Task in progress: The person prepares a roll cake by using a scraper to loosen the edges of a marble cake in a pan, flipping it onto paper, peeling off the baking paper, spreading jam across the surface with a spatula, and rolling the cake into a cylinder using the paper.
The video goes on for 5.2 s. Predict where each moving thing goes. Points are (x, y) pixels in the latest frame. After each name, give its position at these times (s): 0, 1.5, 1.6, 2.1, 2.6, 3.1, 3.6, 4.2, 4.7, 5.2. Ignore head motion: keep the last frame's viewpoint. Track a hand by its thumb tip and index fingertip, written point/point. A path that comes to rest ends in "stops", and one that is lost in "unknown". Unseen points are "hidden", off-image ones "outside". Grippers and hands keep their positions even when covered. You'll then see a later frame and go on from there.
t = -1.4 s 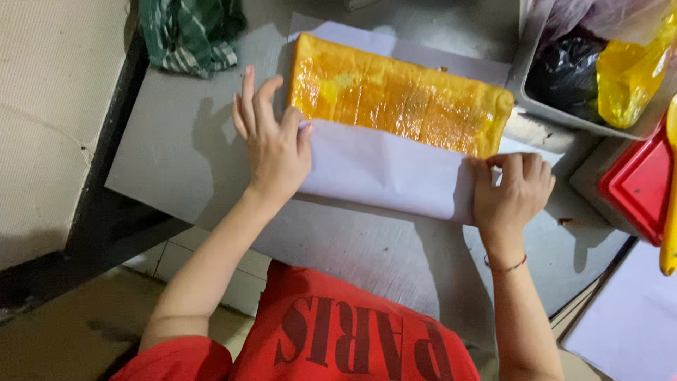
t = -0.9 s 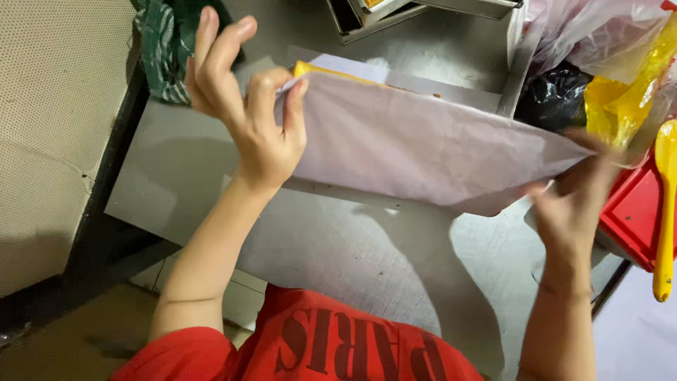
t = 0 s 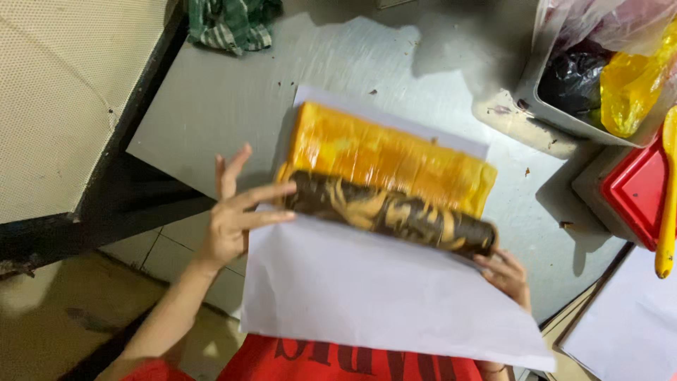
marble roll cake: (389, 188) (400, 157) (399, 150) (394, 150) (400, 159) (525, 239) (445, 203) (452, 205) (444, 172) (454, 164)
white paper sheet: (386, 259) (396, 114) (393, 108) (394, 108) (392, 125) (614, 86) (455, 161) (429, 200) stops
left hand: (286, 230)/(297, 224) (364, 196)/(385, 128) (356, 189)/(381, 119) (371, 184)/(410, 126) (410, 201)/(464, 145) (436, 259)/(507, 178) (203, 85)/(275, 40) (360, 207)/(381, 152) (376, 206)/(410, 128) (386, 188)/(419, 116)
right hand: (486, 279)/(478, 271) (392, 195)/(409, 130) (393, 193)/(408, 124) (423, 211)/(433, 192) (466, 203)/(461, 189) (456, 238)/(523, 225) (374, 205)/(379, 157) (472, 265)/(500, 225) (476, 231)/(497, 161) (491, 219)/(520, 147)

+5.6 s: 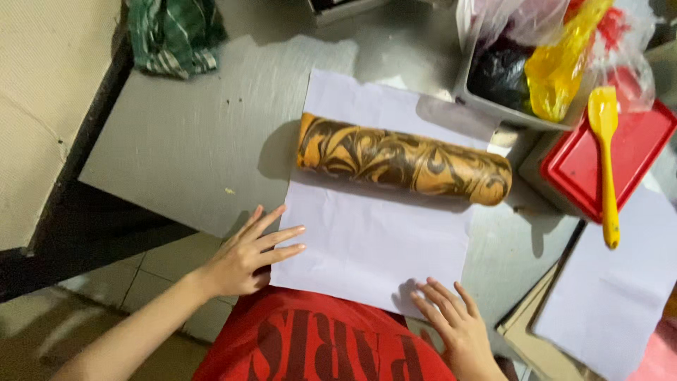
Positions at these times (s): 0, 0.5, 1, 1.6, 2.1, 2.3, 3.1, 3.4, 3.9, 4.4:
marble roll cake: (402, 160) (390, 189) hidden hidden hidden (371, 226) (375, 233) (375, 227) (372, 227) (371, 223)
white paper sheet: (385, 201) (374, 231) (389, 204) (365, 204) (367, 192) (366, 205) (383, 174) (372, 179) (366, 183) (367, 178)
left hand: (273, 269)/(300, 252) (259, 280)/(282, 289) (328, 189)/(308, 146) (375, 251)/(373, 200) (351, 252)/(370, 225) (336, 255)/(356, 253) (361, 210)/(393, 192) (392, 191)/(407, 213) (378, 195)/(388, 182) (334, 266)/(350, 224)
right hand: (416, 330)/(415, 297) (463, 350)/(447, 341) (454, 170)/(459, 169) (385, 174)/(382, 146) (413, 165)/(414, 167) (421, 165)/(415, 174) (383, 280)/(391, 280) (385, 249)/(405, 246) (375, 219)/(395, 217) (374, 210)/(394, 208)

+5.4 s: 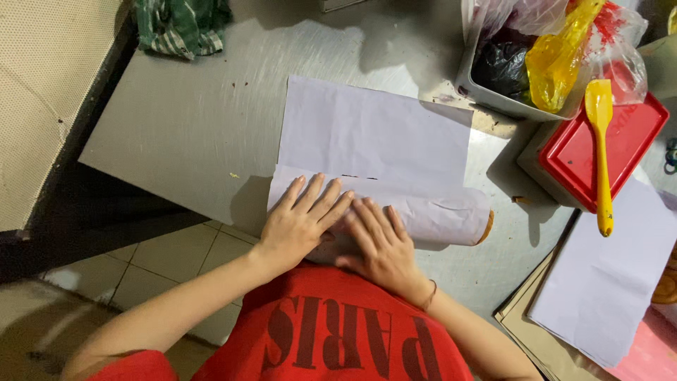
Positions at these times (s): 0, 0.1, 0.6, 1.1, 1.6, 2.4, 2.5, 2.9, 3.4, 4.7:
marble roll cake: (381, 212) (381, 211) (377, 199) (365, 218) (361, 209) (370, 196) (369, 196) (363, 208) (355, 203) (558, 349)
white paper sheet: (376, 164) (376, 164) (375, 159) (369, 184) (365, 184) (371, 180) (375, 187) (363, 207) (355, 203) (558, 349)
left hand: (333, 242)/(351, 202) (327, 240)/(349, 199) (311, 226)/(341, 175) (308, 245)/(310, 192) (312, 230)/(278, 174) (338, 223)/(365, 175) (338, 223)/(366, 177) (277, 215)/(251, 182) (350, 233)/(361, 191) (507, 309)/(555, 324)
right hand: (336, 264)/(350, 219) (355, 243)/(373, 208) (413, 235)/(432, 190) (410, 262)/(421, 216) (409, 246)/(413, 208) (435, 173)/(435, 156) (442, 184)/(443, 176) (441, 245)/(439, 232) (373, 248)/(403, 200) (560, 377)/(597, 364)

